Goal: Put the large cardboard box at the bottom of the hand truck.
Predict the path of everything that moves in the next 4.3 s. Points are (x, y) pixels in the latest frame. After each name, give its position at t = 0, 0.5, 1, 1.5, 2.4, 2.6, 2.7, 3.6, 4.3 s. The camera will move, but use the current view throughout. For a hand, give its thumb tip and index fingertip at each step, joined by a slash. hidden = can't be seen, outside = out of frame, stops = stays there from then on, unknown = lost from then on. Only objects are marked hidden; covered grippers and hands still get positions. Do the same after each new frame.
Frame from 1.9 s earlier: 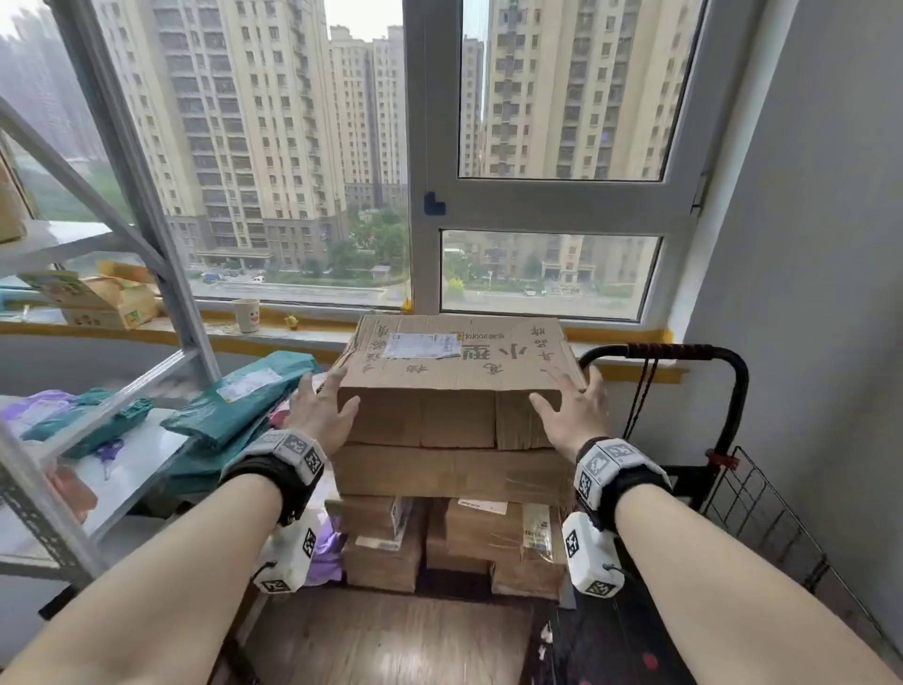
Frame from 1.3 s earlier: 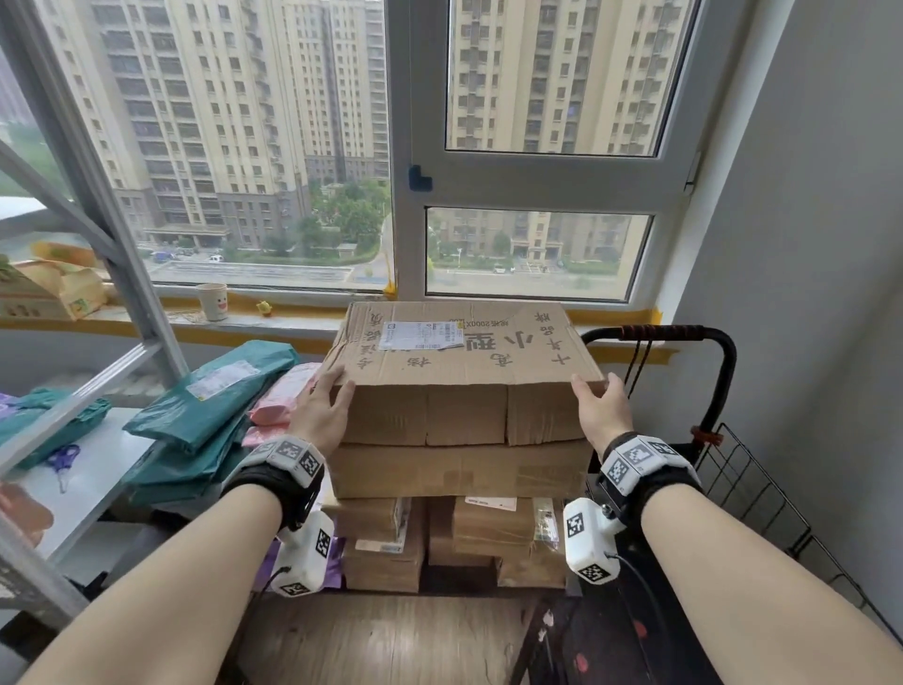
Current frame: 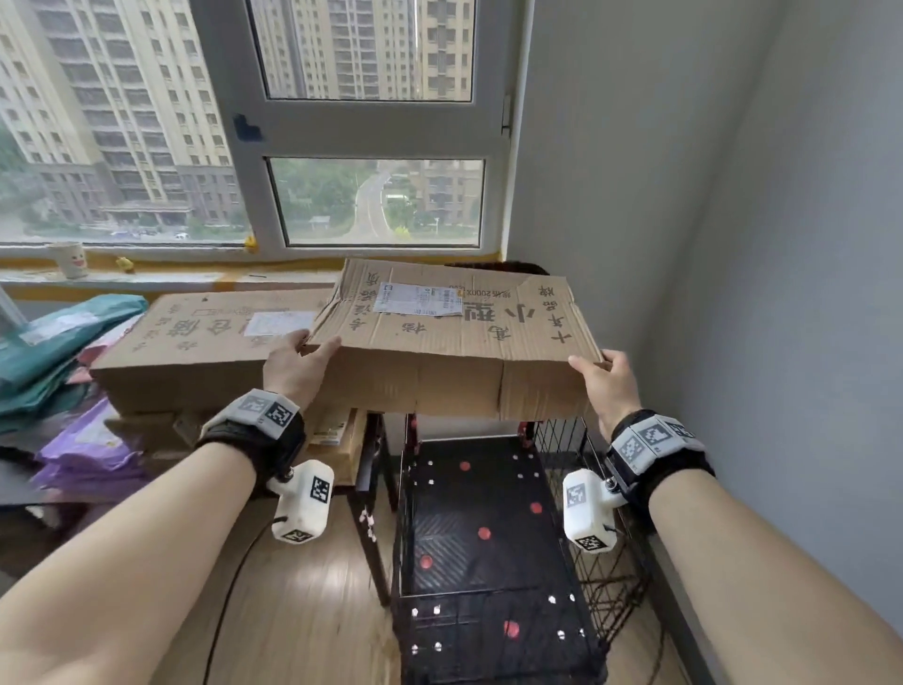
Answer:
large cardboard box printed 小型: (454, 332) (510, 370) (510, 384) (503, 392) (502, 422) (499, 426) (497, 428) (485, 456) (481, 472)
left hand: (337, 336)/(309, 330) (427, 361)/(396, 348) (444, 375)/(419, 353) (446, 405)/(419, 374) (445, 450)/(439, 402) (446, 455)/(438, 409) (444, 456)/(437, 414) (438, 477)/(442, 451) (443, 524)/(448, 480)
right hand: (574, 356)/(593, 348) (583, 399)/(630, 379) (578, 418)/(614, 393) (571, 418)/(583, 386) (555, 441)/(563, 408) (554, 454)/(556, 411) (554, 455)/(551, 406) (540, 473)/(532, 440) (538, 497)/(527, 462)

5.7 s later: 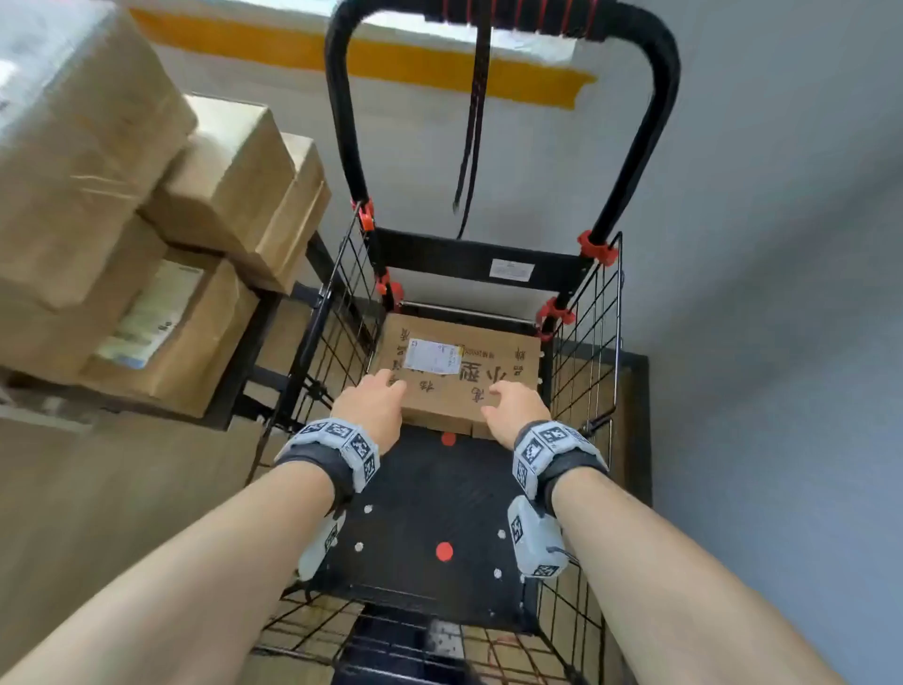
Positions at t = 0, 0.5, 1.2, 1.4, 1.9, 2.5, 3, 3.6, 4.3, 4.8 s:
large cardboard box printed 仓储: (71, 141) (71, 141) (71, 141) outside outside outside (334, 220) (435, 442) (431, 487) (424, 516)
left hand: (391, 408)/(398, 395) (158, 432)/(179, 406) outside outside outside outside outside (207, 461)/(203, 427) (308, 481)/(298, 441) (330, 460)/(310, 470)
right hand: (488, 404)/(490, 387) (347, 406)/(350, 387) outside outside outside/(49, 178) outside/(81, 147) (512, 436)/(628, 355) (625, 569)/(654, 516) (533, 547)/(575, 504) (507, 500)/(545, 490)

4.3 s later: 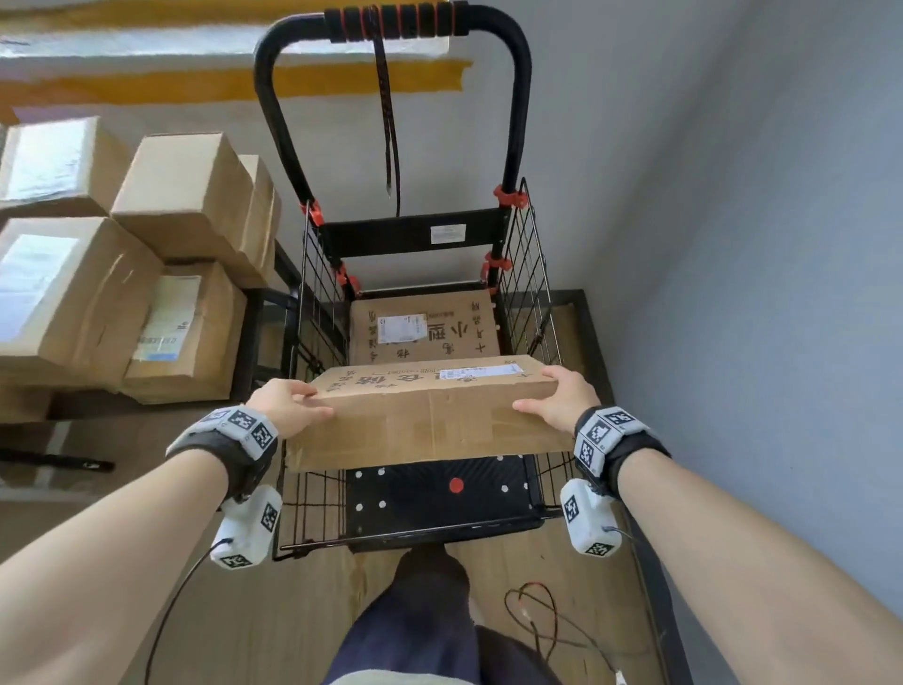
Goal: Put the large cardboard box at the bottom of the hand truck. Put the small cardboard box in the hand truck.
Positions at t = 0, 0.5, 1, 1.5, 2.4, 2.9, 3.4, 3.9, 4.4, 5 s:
large cardboard box printed 仓储: (430, 410) (430, 434) (437, 418) (433, 419) (436, 412) (441, 399) stops
small cardboard box with white and blue label: (63, 297) (63, 297) (63, 297) (63, 297) (63, 297) (63, 297) (63, 297) (63, 297) (56, 297) (64, 319)
left hand: (335, 411)/(316, 390) (344, 407)/(329, 424) (374, 438)/(357, 436) (379, 449)/(361, 445) (387, 458)/(362, 444) (391, 409)/(386, 405) (327, 385)/(327, 379) (20, 393)/(26, 364) outside outside
right hand: (514, 403)/(537, 373) (490, 394)/(518, 384) (499, 422)/(521, 411) (487, 437)/(506, 426) (487, 451)/(510, 434) (476, 403)/(480, 393) (415, 373)/(411, 358) (180, 360)/(189, 330) (39, 337)/(112, 294) (46, 377)/(106, 319)

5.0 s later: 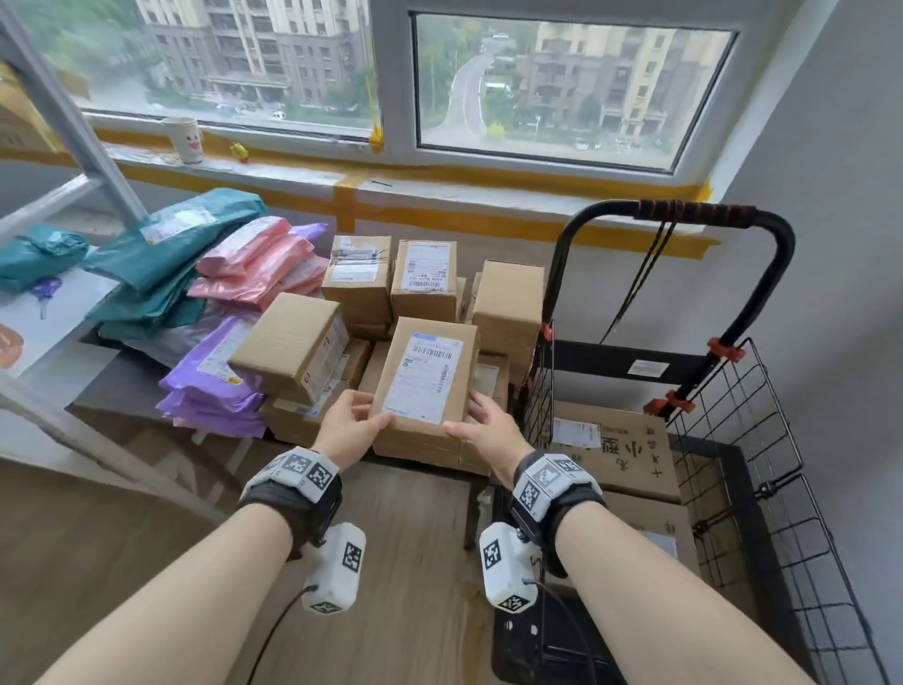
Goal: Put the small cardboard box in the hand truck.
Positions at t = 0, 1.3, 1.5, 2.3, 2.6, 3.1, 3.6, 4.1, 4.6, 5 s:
small cardboard box with white and blue label: (426, 381) (675, 413) (655, 414) (646, 439) (651, 430) stops
left hand: (391, 412)/(376, 400) (671, 432)/(657, 409) (650, 427)/(635, 408) (633, 449)/(627, 435) (639, 440)/(635, 431) (656, 426)/(654, 421) (594, 467)/(592, 450) (333, 443)/(338, 419) (218, 369)/(221, 349) (251, 364)/(256, 357)
right hand: (440, 426)/(464, 389) (722, 456)/(722, 422) (692, 444)/(694, 419) (672, 452)/(681, 435) (673, 439)/(674, 432) (700, 442)/(690, 433) (664, 471)/(644, 446) (459, 418)/(443, 398) (297, 370)/(319, 347) (283, 373)/(334, 348)

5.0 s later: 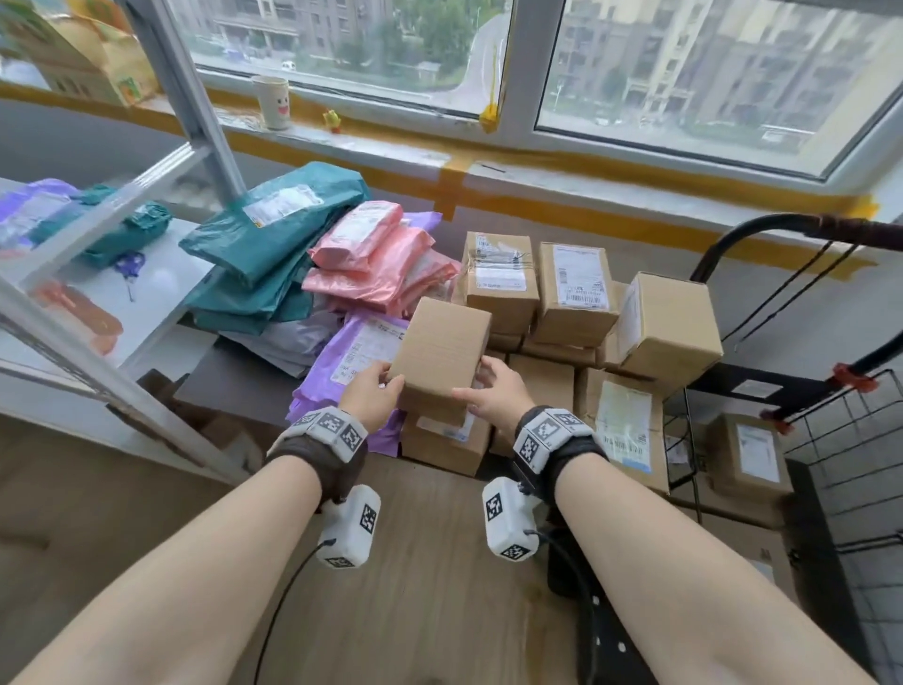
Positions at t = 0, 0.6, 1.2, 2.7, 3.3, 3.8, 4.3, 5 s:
small plain-topped cardboard box: (440, 357) (549, 399) (834, 504) (688, 440) (698, 445) stops
left hand: (400, 381)/(397, 370) (521, 444)/(515, 417) (880, 587)/(836, 521) (691, 449)/(681, 428) (703, 447)/(691, 440) (764, 472)/(747, 466) (763, 504)/(738, 480) (659, 342)/(624, 324)
right hand: (443, 396)/(479, 364) (592, 465)/(600, 406) outside (731, 458)/(726, 438) (747, 456)/(736, 445) (809, 480)/(790, 465) (843, 503)/(814, 474) (702, 349)/(706, 334)

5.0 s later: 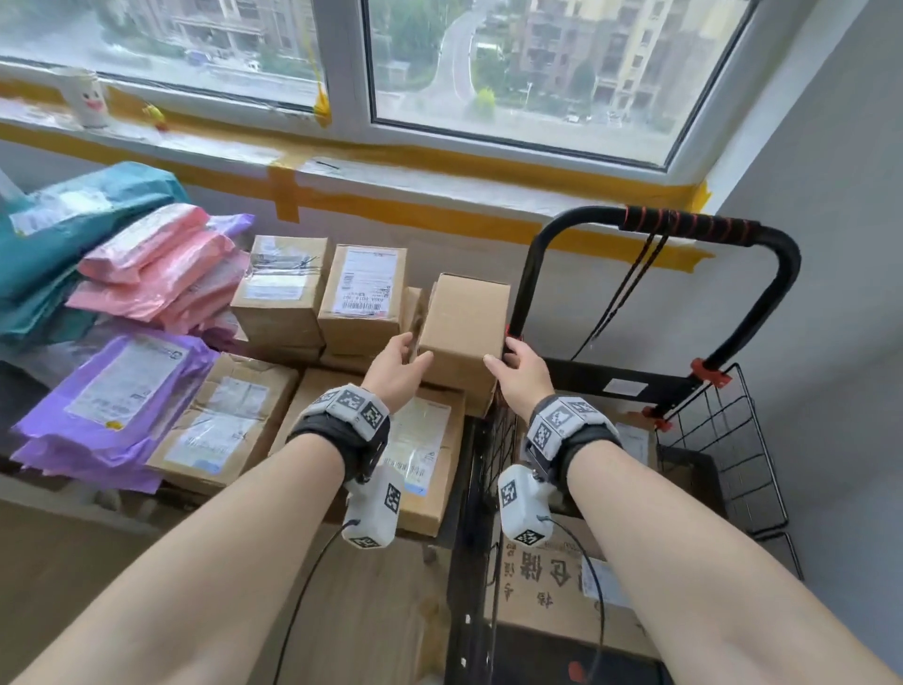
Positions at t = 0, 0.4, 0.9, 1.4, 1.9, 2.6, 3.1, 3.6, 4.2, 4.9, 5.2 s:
small plain-topped cardboard box: (464, 329) (480, 331) (663, 422) (647, 473) (565, 439) (542, 429) (538, 434) (534, 440) (534, 440) hidden hidden
left hand: (429, 352)/(409, 332) (442, 349)/(438, 349) (642, 457)/(617, 416) (630, 505)/(603, 465) (550, 459)/(536, 446) (528, 455)/(517, 438) (528, 472)/(512, 445) (563, 473)/(557, 462) (494, 576)/(482, 539) (313, 383)/(310, 358) (316, 336)/(300, 320)
right hand: (484, 357)/(503, 339) (500, 374)/(515, 342) (691, 475)/(694, 422) (677, 524)/(671, 468) (588, 476)/(583, 444) (560, 462)/(558, 442) (563, 467)/(556, 450) (622, 487)/(603, 470) (621, 551)/(597, 514) (410, 379)/(411, 358) (364, 325)/(392, 302)

